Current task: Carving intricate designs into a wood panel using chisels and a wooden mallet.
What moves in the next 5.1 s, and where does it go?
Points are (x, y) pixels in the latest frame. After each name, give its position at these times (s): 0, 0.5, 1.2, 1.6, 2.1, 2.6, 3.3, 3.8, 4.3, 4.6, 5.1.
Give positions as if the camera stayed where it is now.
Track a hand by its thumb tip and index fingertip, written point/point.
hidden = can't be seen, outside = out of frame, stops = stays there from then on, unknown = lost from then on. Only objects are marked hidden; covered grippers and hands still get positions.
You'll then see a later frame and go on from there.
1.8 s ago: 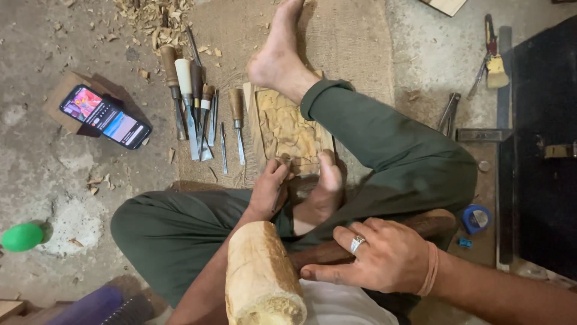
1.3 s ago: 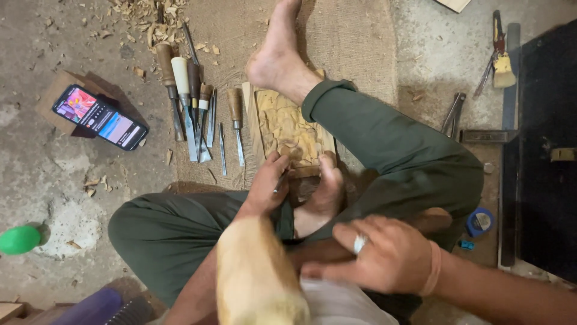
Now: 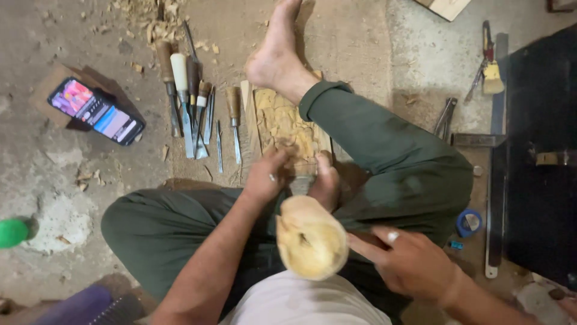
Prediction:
wooden mallet: (325, 240) (347, 240) (378, 241) (363, 234) (368, 244) (379, 234) (379, 234) (376, 228) (439, 142) (425, 113) (417, 94)
thin dark metal chisel: hidden (223, 158) (193, 141) (205, 134) (211, 145) (211, 145) (211, 145) (211, 145) (211, 145) (211, 145) hidden
all-steel gouge chisel: (209, 117) (209, 117) (209, 117) (209, 117) (209, 117) (212, 116) (233, 137) (239, 166) (168, 280) outside (207, 242)
left hand: (291, 173)/(292, 153) (252, 152)/(244, 155) (200, 153)/(197, 142) (204, 153)/(206, 148) (210, 141)/(208, 137) (204, 138)/(200, 135) (251, 153)/(251, 153) (250, 175)/(250, 169) (193, 293)/(195, 285) outside (228, 259)/(233, 255)

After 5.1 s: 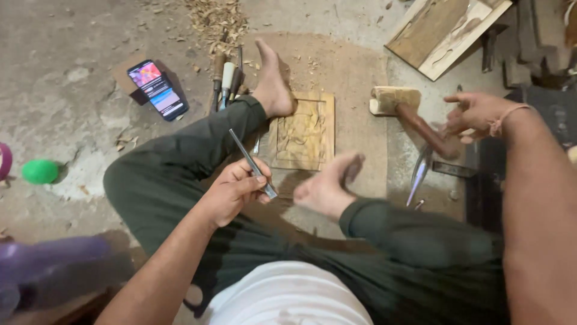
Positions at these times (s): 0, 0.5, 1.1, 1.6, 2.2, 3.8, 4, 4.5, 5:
wooden mallet: (406, 113) (400, 123) (400, 116) (334, 143) (343, 128) hidden hidden hidden hidden
all-steel gouge chisel: (252, 163) (281, 117) (312, 151) (306, 155) (308, 144) (324, 132) (324, 129) (322, 125) (320, 122)
left hand: (264, 176)/(268, 175) (284, 140)/(287, 134) (302, 159)/(309, 163) (304, 159)/(312, 163) (304, 154)/(308, 157) (314, 138)/(317, 133) (317, 136)/(321, 134) (312, 137)/(317, 136) (313, 135)/(316, 129)
right hand: (447, 131)/(444, 103) (399, 151)/(413, 137) (399, 169)/(419, 140) (342, 185)/(357, 156) (341, 178)/(356, 150) (188, 113)/(190, 79) (218, 97)/(219, 67) outside outside

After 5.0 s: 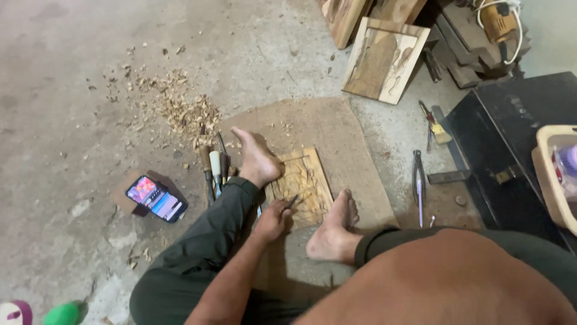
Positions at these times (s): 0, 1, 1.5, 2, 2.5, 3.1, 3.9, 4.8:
wooden mallet: hidden (343, 141) (346, 179) (340, 135) (320, 134) (324, 143) (349, 192) (344, 185)
all-steel gouge chisel: (290, 203) (267, 219) (305, 211) (306, 210) (309, 211) (310, 216) (270, 215) (273, 217)
left hand: (289, 214)/(291, 207) (281, 229)/(277, 225) (309, 225)/(307, 219) (308, 223)/(307, 217) (308, 224)/(309, 217) (309, 226)/(310, 220) (281, 225)/(278, 222) (279, 231)/(276, 227)
right hand: (24, 168)/outside (341, 178)/(347, 167) (359, 208)/(360, 197) (326, 131)/(329, 123) (331, 162)/(335, 153) (337, 173)/(347, 159) (366, 216)/(368, 202) (362, 210)/(358, 191)

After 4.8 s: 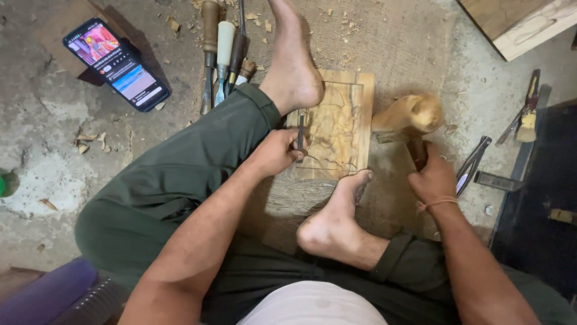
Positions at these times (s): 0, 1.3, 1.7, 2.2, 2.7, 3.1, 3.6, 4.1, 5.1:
wooden mallet: (410, 125) (325, 107) (341, 87) (368, 70) (344, 70) (354, 81) (354, 110) (335, 112) (340, 111)
all-steel gouge chisel: (300, 134) (302, 150) (308, 148) (305, 135) (309, 139) (311, 145) (306, 144) (307, 154) (311, 155)
right hand: (415, 168)/(424, 142) (373, 138)/(344, 102) (371, 142)/(366, 85) (375, 135)/(388, 77) (374, 132)/(366, 82) (373, 140)/(381, 86) (372, 164)/(381, 119) (380, 146)/(376, 124) (380, 158)/(362, 110)

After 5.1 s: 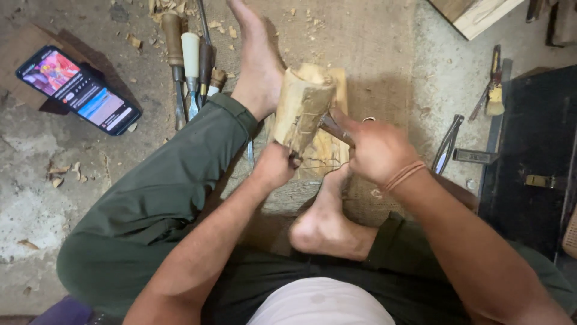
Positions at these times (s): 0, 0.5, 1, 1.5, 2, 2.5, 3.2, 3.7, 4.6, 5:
wooden mallet: (316, 113) (337, 88) (345, 52) (345, 97) (327, 97) (345, 130) (404, 148) (430, 71) (378, 69) (342, 111)
all-steel gouge chisel: (294, 158) (295, 140) (297, 140) (301, 143) (301, 157) (302, 149) (302, 137) (303, 138) (307, 138) (309, 159)
left hand: (295, 160)/(292, 156) (298, 155)/(301, 145) (295, 154)/(302, 145) (303, 155)/(305, 146) (302, 158)/(295, 152) (302, 163)/(309, 154) (310, 154)/(314, 140) (308, 154)/(310, 148) (311, 154)/(310, 148) (304, 163)/(308, 162)
right hand: (361, 154)/(337, 109) (365, 142)/(358, 86) (359, 121)/(359, 84) (379, 148)/(367, 95) (368, 145)/(343, 109) (371, 173)/(367, 135) (410, 180)/(420, 129) (423, 122)/(507, 49) (393, 128)/(435, 53) (378, 154)/(370, 90)

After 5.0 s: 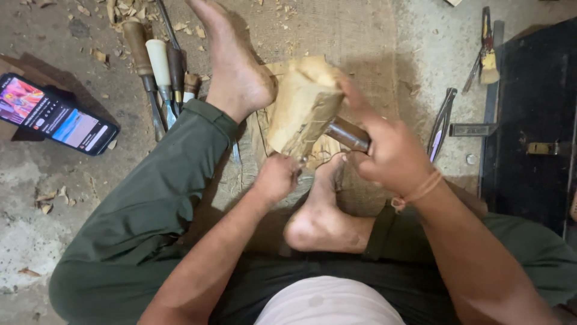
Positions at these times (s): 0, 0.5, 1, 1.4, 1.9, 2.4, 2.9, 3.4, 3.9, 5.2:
wooden mallet: (317, 116) (352, 66) (321, 112) (338, 77) (327, 91) (404, 120) (403, 124) (400, 126) (363, 121) (340, 146)
all-steel gouge chisel: (299, 163) (294, 145) (299, 161) (294, 142) (303, 148) (264, 153) (243, 145) (261, 152) (275, 164) hidden
left hand: (295, 169)/(299, 167) (302, 161)/(303, 145) (297, 168)/(297, 164) (305, 158)/(300, 148) (306, 159)/(308, 144) (272, 164)/(274, 162) (256, 148)/(254, 145) (275, 161)/(275, 159) (278, 167)/(279, 160) (282, 171)/(288, 154)
right hand: (361, 154)/(342, 90) (377, 120)/(421, 23) (361, 151)/(349, 82) (373, 125)/(400, 34) (360, 135)/(359, 70) (421, 151)/(419, 95) (423, 155)/(416, 100) (413, 160)/(420, 104) (395, 160)/(396, 143) (379, 189)/(376, 166)

